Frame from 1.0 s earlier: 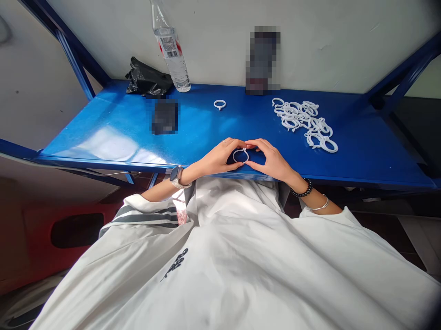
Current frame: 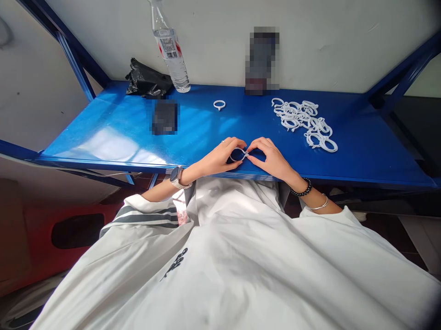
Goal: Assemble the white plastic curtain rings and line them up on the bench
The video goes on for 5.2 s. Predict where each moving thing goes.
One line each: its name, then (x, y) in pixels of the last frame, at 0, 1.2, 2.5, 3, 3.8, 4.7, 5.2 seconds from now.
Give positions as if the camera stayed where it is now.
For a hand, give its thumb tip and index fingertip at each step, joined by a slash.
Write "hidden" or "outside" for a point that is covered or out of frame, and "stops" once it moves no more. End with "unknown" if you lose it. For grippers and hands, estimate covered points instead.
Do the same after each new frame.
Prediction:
left hand: (243, 161)/(246, 149) (245, 152)/(240, 157) (245, 160)/(241, 148) (244, 156)/(241, 152) (246, 164)/(239, 148) (242, 158)/(243, 146) (242, 160)/(246, 148)

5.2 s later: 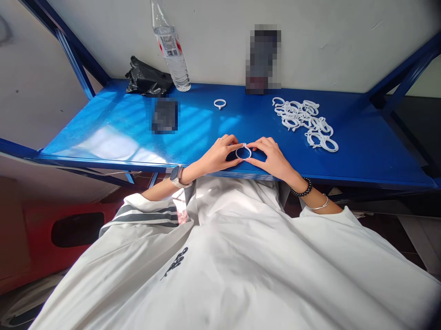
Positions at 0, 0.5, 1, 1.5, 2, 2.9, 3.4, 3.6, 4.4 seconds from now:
left hand: (243, 159)/(247, 147) (244, 159)/(247, 147) (245, 162)/(246, 148) (239, 156)/(248, 143) (239, 153)/(242, 147) (241, 157)/(237, 160) (245, 162)/(241, 158) (243, 159)/(240, 158) (241, 152)/(239, 154)
right hand: (245, 157)/(244, 149) (245, 157)/(244, 149) (247, 156)/(246, 153) (250, 155)/(248, 153) (247, 158)/(244, 157) (245, 158)/(246, 158) (244, 161)/(244, 162) (246, 161)/(242, 155) (246, 159)/(243, 145)

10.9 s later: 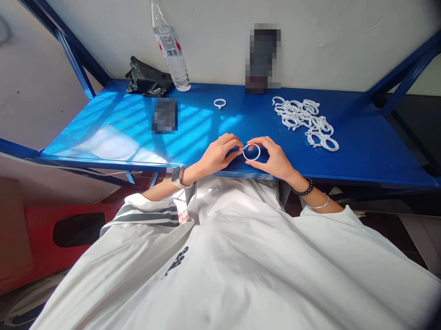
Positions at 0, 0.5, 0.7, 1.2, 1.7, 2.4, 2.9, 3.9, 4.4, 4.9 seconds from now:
right hand: (245, 161)/(246, 145) (245, 163)/(243, 147) (244, 164)/(242, 149) (243, 165)/(241, 150) (243, 165)/(242, 152) (243, 164)/(242, 151) (243, 163)/(242, 149) (244, 161)/(244, 145) (247, 156)/(244, 141) (253, 148)/(249, 157)

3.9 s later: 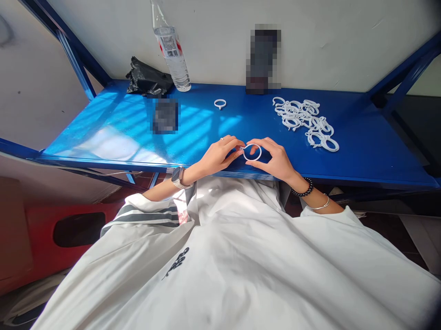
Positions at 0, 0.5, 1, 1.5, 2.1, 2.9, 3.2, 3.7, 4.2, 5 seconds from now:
left hand: (243, 151)/(244, 149) (243, 152)/(242, 150) (241, 152)/(242, 152) (244, 154)/(243, 149) (242, 152)/(241, 152) (239, 152)/(238, 156) stops
right hand: (244, 162)/(245, 146) (248, 157)/(245, 142) (254, 149)/(249, 157) (249, 156)/(252, 158) (247, 160)/(247, 151) (244, 164)/(242, 150) (244, 163)/(242, 149) (243, 165)/(241, 151) (244, 163)/(242, 149) (253, 153)/(243, 156)

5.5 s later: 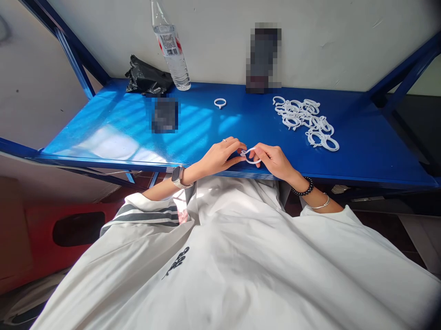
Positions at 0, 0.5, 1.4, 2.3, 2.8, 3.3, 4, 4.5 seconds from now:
left hand: (246, 159)/(244, 152) (245, 156)/(240, 156) (245, 156)/(243, 151) (245, 156)/(241, 153) (245, 156)/(241, 157) (244, 157)/(238, 162) (244, 157)/(239, 160) (248, 162)/(246, 146)
right hand: (254, 148)/(251, 160) (248, 155)/(244, 153) (245, 163)/(244, 146) (245, 164)/(242, 146) (245, 164)/(241, 147) (244, 165)/(240, 149) (244, 164)/(240, 149) (246, 162)/(244, 145)

